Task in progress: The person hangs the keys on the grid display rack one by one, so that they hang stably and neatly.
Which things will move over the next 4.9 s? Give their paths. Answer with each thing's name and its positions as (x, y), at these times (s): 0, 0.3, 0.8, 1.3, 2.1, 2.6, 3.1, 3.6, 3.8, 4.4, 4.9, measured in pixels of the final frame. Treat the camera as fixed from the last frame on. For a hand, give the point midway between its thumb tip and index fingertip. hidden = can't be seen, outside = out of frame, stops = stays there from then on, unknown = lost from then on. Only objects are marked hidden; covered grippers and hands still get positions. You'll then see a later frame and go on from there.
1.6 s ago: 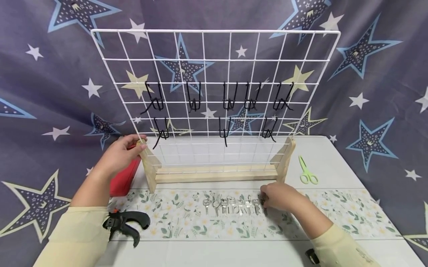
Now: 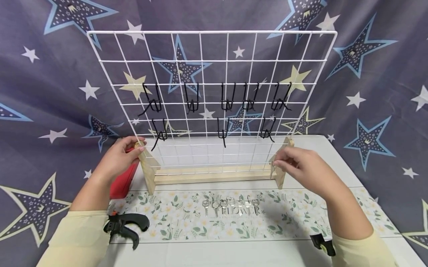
silver key with ring: (272, 170) (274, 161) (272, 151) (269, 145) (266, 141) stops
right hand: (270, 163) (272, 152) (272, 141) (267, 135) (265, 132) (270, 132) (264, 167) (253, 198) (251, 201) stops

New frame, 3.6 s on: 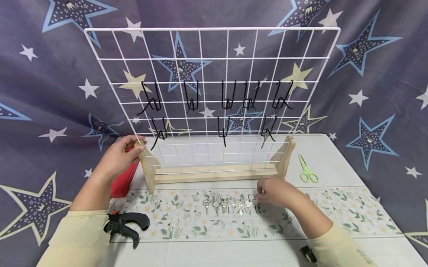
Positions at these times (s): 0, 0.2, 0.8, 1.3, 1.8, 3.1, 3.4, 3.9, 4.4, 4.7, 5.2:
silver key with ring: (257, 205) (256, 205) (255, 202) (254, 202) (256, 200) (240, 180) (236, 171) (234, 165) (229, 157) (227, 155) (226, 150)
right hand: (253, 197) (252, 200) (250, 203) (250, 202) (254, 199) (236, 172) (232, 166) (230, 155) (226, 148) (224, 146) (224, 142)

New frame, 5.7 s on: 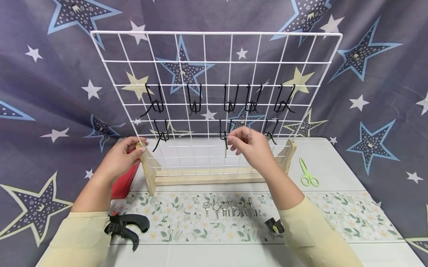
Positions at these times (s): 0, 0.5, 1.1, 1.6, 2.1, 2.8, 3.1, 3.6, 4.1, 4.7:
silver key with ring: (249, 208) (249, 208) (249, 208) (249, 208) (249, 208) (249, 207) (250, 205) (250, 203) (238, 190) (212, 190)
right hand: (224, 138) (223, 134) (224, 134) (233, 150) (242, 178) (246, 202) (247, 200) (248, 195) (236, 184) (210, 184)

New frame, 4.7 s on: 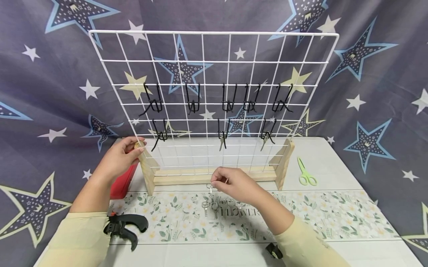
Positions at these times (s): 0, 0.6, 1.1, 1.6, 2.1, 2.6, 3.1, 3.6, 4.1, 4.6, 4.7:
silver key with ring: (211, 189) (186, 182) (166, 169) (154, 158) (157, 152) (161, 144) stops
right hand: (208, 184) (184, 176) (164, 162) (153, 151) (154, 145) (159, 137) (160, 135) (160, 135) (172, 142) (195, 165) (204, 171)

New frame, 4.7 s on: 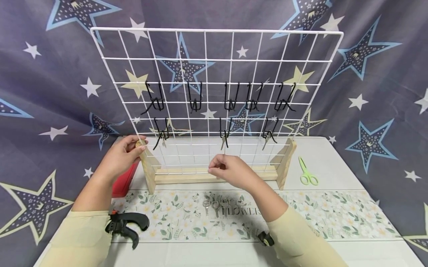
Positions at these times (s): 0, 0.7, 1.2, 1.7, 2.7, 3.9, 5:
silver key with ring: (241, 207) (241, 207) (241, 206) (242, 204) (239, 183) (274, 154) (291, 121)
right hand: (205, 170) (235, 192) (239, 199) (239, 198) (237, 181) (274, 152) (293, 113)

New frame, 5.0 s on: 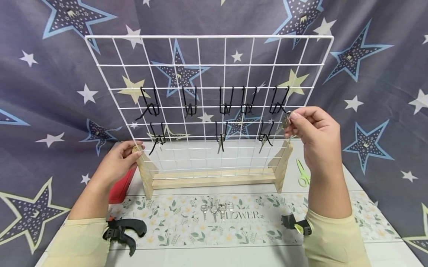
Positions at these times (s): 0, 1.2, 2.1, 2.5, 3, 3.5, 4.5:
silver key with ring: (286, 123) (275, 114) stops
right hand: (287, 116) (276, 108) (260, 153) (230, 175) (223, 189) (225, 200) (226, 195)

